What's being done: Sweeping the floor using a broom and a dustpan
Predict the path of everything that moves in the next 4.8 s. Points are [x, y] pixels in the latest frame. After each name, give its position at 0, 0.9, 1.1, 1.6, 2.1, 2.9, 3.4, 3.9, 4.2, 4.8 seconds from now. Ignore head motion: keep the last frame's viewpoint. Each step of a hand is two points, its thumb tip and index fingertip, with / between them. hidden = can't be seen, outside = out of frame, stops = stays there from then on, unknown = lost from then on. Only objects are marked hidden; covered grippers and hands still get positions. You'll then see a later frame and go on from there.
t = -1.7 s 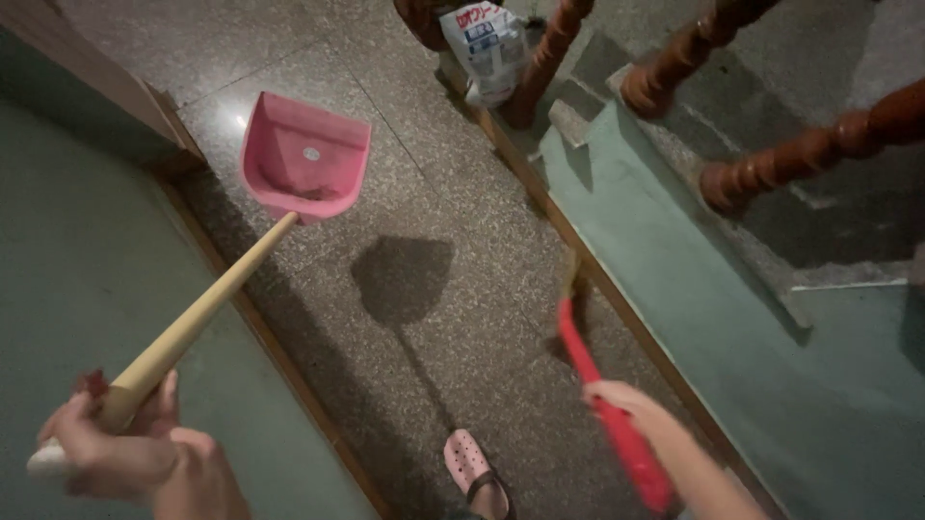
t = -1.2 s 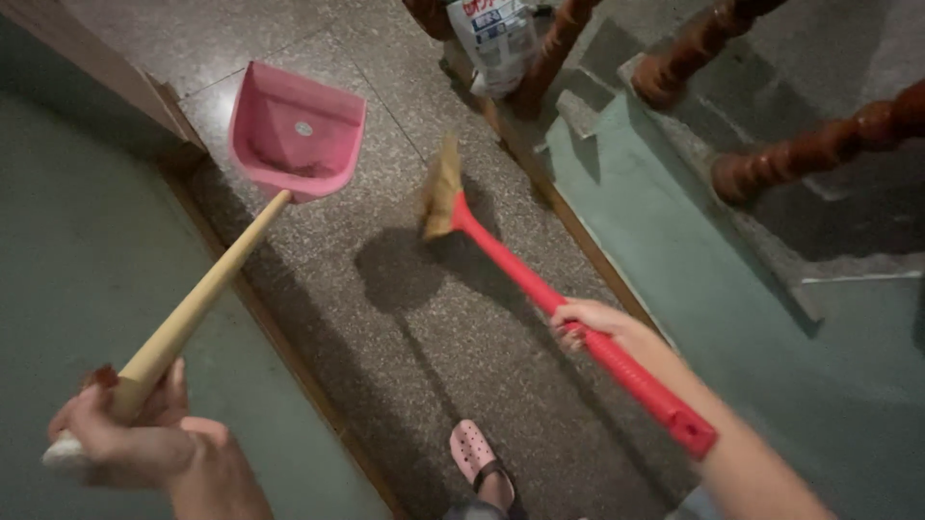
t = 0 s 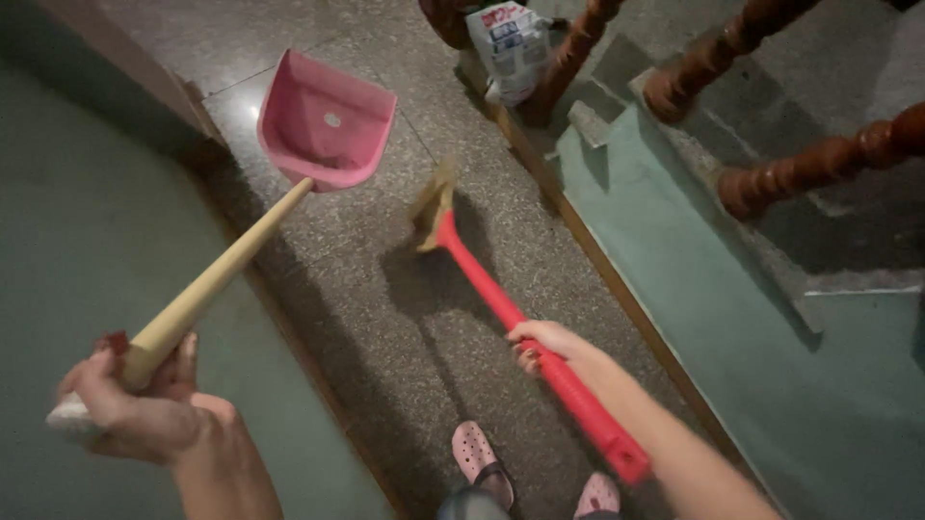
pink dustpan with long wooden handle: [324, 130] [181, 131] [162, 81] [119, 43] [108, 26] [97, 53] [102, 37] [112, 31] [107, 2] [157, 35]
straw broom with red handle: [509, 315] [477, 348] [478, 248] [457, 141] [437, 293] [423, 173] [417, 259] [419, 156] [442, 195] [505, 292]
left hand: [108, 359]/[106, 366] [49, 397]/[45, 410] [42, 388]/[33, 408] [28, 433]/[11, 406] [2, 377]/[20, 369] [16, 438]/[27, 416] [21, 393]/[16, 382] [19, 394]/[37, 381] [2, 336]/outside [89, 347]/[84, 359]
right hand: [512, 343]/[524, 346] [518, 363]/[517, 355] [525, 256]/[512, 257] [490, 157]/[467, 149] [480, 292]/[460, 293] [454, 196]/[429, 161] [442, 266]/[426, 244] [452, 174]/[431, 166] [490, 198]/[454, 190] [540, 281]/[510, 288]

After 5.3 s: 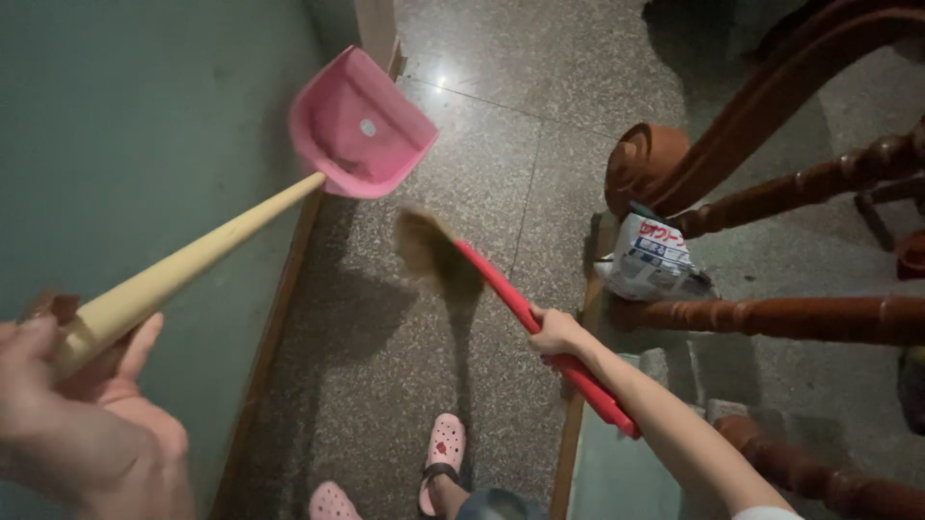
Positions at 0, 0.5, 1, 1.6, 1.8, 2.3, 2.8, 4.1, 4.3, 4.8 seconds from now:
pink dustpan with long wooden handle: [360, 133] [383, 163] [417, 200] [365, 169] [349, 159] [364, 165] [397, 168] [448, 133] [451, 121] [447, 117]
straw broom with red handle: [513, 300] [580, 333] [545, 497] [476, 341] [500, 313] [558, 356] [531, 245] [539, 212] [560, 208] [551, 193]
left hand: [46, 325]/[43, 325] [180, 260]/[171, 269] [271, 228]/[268, 232] [213, 207]/[207, 211] [204, 196]/[198, 204] [237, 191]/[237, 195] [283, 208]/[279, 209] [362, 106]/[332, 119] [364, 99]/[365, 104] [371, 95]/[372, 100]
right hand: [534, 337]/[523, 316] [612, 417]/[608, 355] outside [459, 360]/[467, 362] [486, 351]/[495, 349] [537, 383]/[539, 385] [524, 270]/[528, 270] [539, 247]/[552, 227] [584, 247]/[568, 224] [556, 224]/[558, 203]

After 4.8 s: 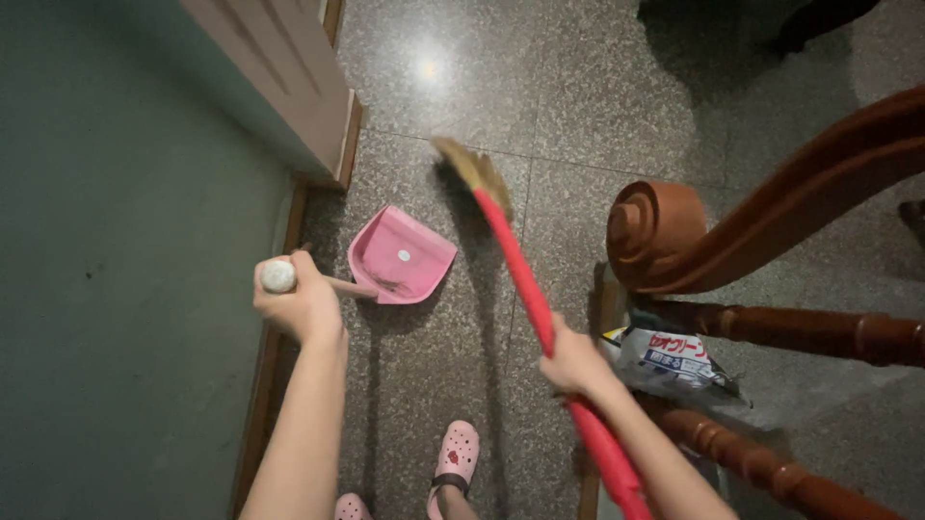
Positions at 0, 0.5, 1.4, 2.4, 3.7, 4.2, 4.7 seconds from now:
pink dustpan with long wooden handle: [397, 261] [385, 262] [341, 288] [375, 155] [378, 4] outside [368, 15]
straw broom with red handle: [539, 313] [534, 335] [508, 347] [461, 390] [439, 375] [447, 333] [549, 313]
left hand: [295, 259]/[297, 265] [295, 262]/[299, 272] [259, 313]/[264, 322] [137, 396]/[139, 397] outside outside [33, 308]/[18, 301]
right hand: [546, 359]/[548, 322] [605, 430]/[580, 358] [576, 428]/[553, 366] [531, 487]/[525, 468] [470, 448]/[453, 405] [464, 372]/[453, 346] [574, 367]/[560, 307]

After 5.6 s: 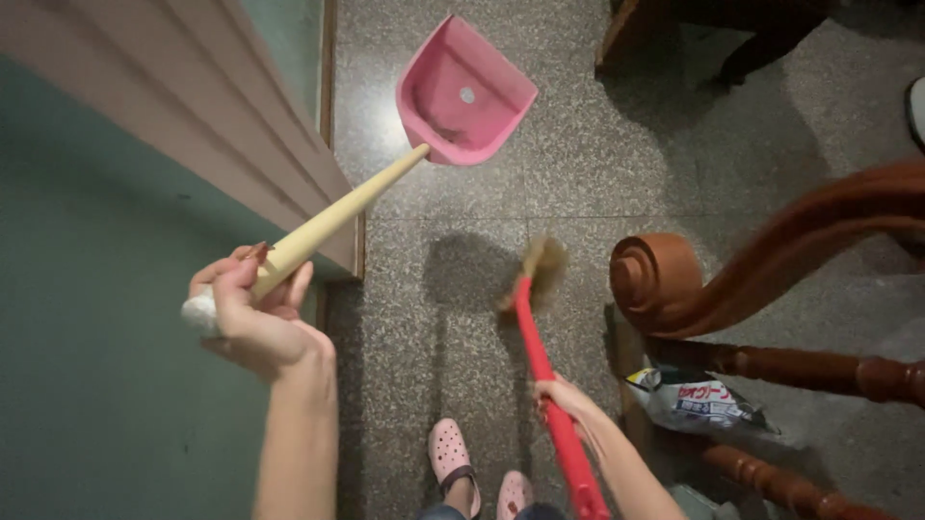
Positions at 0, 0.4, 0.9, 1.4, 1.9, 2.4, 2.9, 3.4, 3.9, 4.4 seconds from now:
pink dustpan with long wooden handle: [461, 101] [421, 198] [430, 283] [426, 268] [415, 269] [398, 253] [386, 253] [394, 261] [401, 277] [407, 277]
straw broom with red handle: [542, 368] [584, 294] [582, 202] [528, 234] [584, 228] [503, 121] [415, 124] [504, 201] [602, 213] [567, 283]
left hand: [250, 270]/[240, 274] [301, 308]/[294, 314] [356, 337]/[368, 350] [373, 317]/[380, 324] [368, 313]/[376, 319] [375, 309]/[384, 314] [379, 308]/[386, 314] [386, 303]/[390, 307] [380, 301]/[384, 306] [380, 295]/[382, 299]
right hand: [535, 399]/[538, 386] [599, 344]/[594, 306] [593, 233]/[593, 230] [544, 260]/[536, 249] [657, 251]/[617, 228] [516, 147]/[520, 150] [432, 145]/[434, 140] [536, 219]/[518, 208] [672, 246]/[641, 210] [598, 305]/[567, 286]

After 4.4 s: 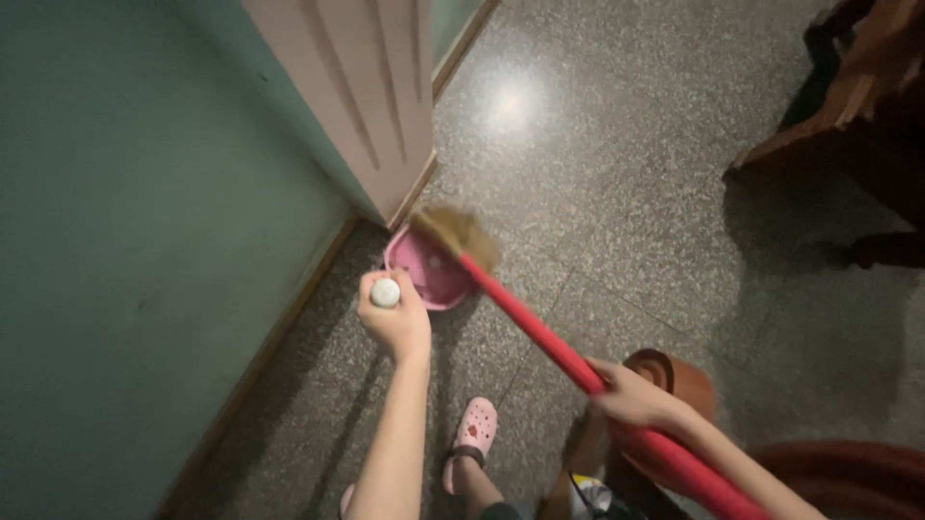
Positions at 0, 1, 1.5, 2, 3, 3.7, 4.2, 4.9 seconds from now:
pink dustpan with long wooden handle: [428, 270] [440, 268] [491, 254] [602, 144] outside outside outside outside
straw broom with red handle: [574, 364] [613, 382] [649, 430] [462, 451] [597, 307] [598, 307] [704, 313] [601, 315]
left hand: [393, 272]/[393, 277] [388, 280]/[388, 287] [352, 302]/[353, 313] [309, 261]/[299, 262] [315, 149]/[312, 156] [335, 83]/[328, 83] outside outside
right hand: [590, 406]/[572, 366] [654, 475]/[638, 453] [664, 489]/[654, 481] outside/[500, 519] [609, 348]/[599, 295] [614, 353]/[604, 315] [714, 403]/[720, 344] [586, 325]/[589, 312]

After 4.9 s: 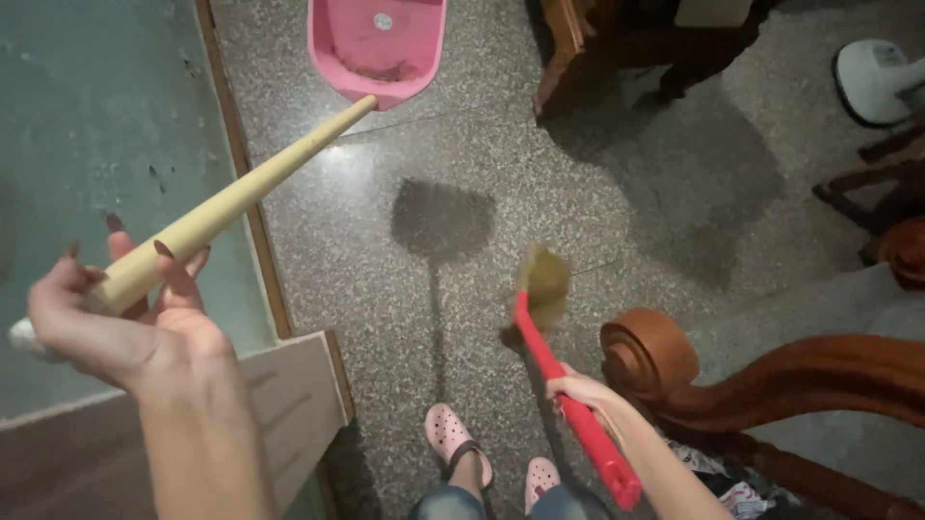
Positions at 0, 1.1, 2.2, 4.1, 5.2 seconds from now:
pink dustpan with long wooden handle: [377, 43] [327, 21] outside [242, 39] [308, 38]
straw broom with red handle: [554, 373] [574, 441] [429, 346] [477, 136] [525, 159]
left hand: [70, 271]/[77, 279] [24, 226]/[34, 233] outside [23, 381]/[17, 361] [105, 245]/[108, 264]
right hand: [551, 397]/[544, 374] [558, 464]/[562, 467] [465, 383]/[446, 367] [503, 161]/[481, 136] [559, 179]/[531, 157]

